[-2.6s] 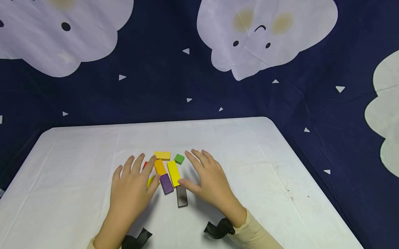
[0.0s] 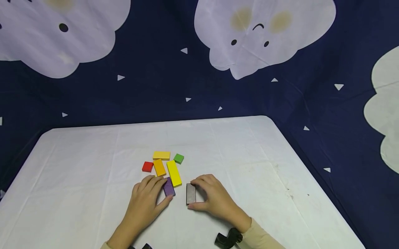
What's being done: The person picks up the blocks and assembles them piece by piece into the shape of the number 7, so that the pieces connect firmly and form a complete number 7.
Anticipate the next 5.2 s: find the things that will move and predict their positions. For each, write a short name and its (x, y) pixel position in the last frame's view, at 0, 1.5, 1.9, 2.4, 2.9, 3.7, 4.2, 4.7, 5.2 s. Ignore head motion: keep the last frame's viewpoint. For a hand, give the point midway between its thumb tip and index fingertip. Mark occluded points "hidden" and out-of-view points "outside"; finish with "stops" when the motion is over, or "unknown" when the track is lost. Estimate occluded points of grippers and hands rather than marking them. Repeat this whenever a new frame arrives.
dark brown rectangular block: (191, 194) (207, 195) stops
purple rectangular block: (169, 187) (169, 187) (169, 187) (169, 187) (169, 188) (168, 188) (172, 180) (186, 168) (197, 167)
left hand: (170, 189) (171, 187) (171, 188) (171, 188) (171, 188) (171, 189) (173, 182) (188, 168) (200, 167)
right hand: (189, 196) (206, 196) (206, 196) (205, 197) (206, 199) stops

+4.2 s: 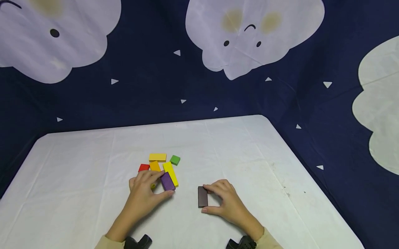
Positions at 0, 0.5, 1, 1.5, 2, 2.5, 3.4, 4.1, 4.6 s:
purple rectangular block: (168, 182) (181, 169) (193, 168) (197, 169) (199, 173) (198, 174) (201, 177) stops
left hand: (170, 183) (184, 169) (196, 167) (200, 169) (201, 173) (201, 175) (203, 178) stops

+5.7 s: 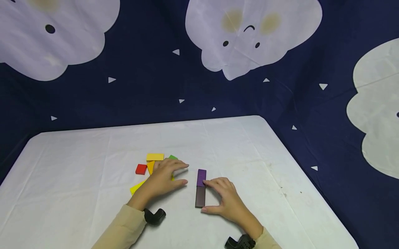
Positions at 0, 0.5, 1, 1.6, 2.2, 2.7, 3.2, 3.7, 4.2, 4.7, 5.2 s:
bright yellow rectangular block: (137, 187) (137, 187) (137, 187) (137, 187) (141, 191) (143, 192) (142, 194) (143, 195) (143, 195) (145, 196) (146, 193)
left hand: (188, 174) (171, 171) (151, 171) (144, 174) (149, 188) (152, 187) (151, 191) (149, 196) stops

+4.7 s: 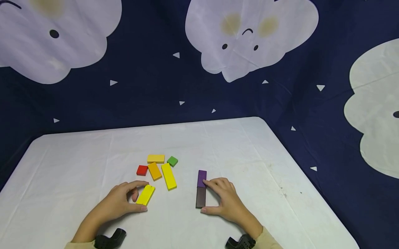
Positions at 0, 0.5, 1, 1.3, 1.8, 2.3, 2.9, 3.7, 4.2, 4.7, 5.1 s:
bright yellow rectangular block: (146, 195) (148, 192) (161, 180) (172, 174) (186, 168) (195, 163) (200, 158) (201, 160) stops
left hand: (149, 197) (150, 194) (164, 182) (175, 175) (189, 169) (197, 163) (201, 158) (202, 161) stops

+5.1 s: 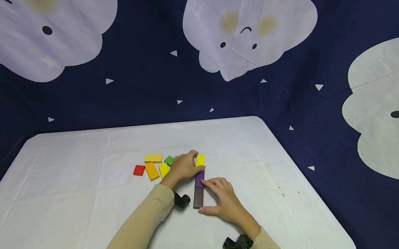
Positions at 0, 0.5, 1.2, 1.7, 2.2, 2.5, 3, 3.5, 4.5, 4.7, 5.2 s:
left hand: (202, 161) (201, 161) (201, 161) (202, 162) (201, 171) (201, 179) (202, 189) (202, 193) (203, 195) stops
right hand: (200, 195) (200, 195) (200, 196) (201, 196) (215, 188) (221, 183) (223, 180) (223, 168) (189, 159) (183, 161) (168, 172)

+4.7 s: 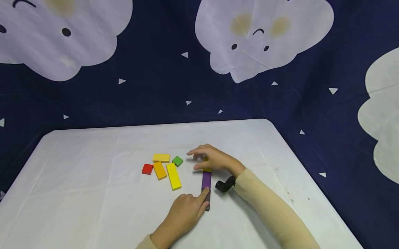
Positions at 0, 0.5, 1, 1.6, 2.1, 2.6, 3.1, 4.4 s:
long bright yellow block: (174, 176) (174, 176) (175, 177) (177, 177) (177, 172) (179, 172) (178, 170) (188, 158)
right hand: (191, 162) (175, 172) (175, 176) (173, 176) (174, 173) (176, 172) (179, 170) (190, 158)

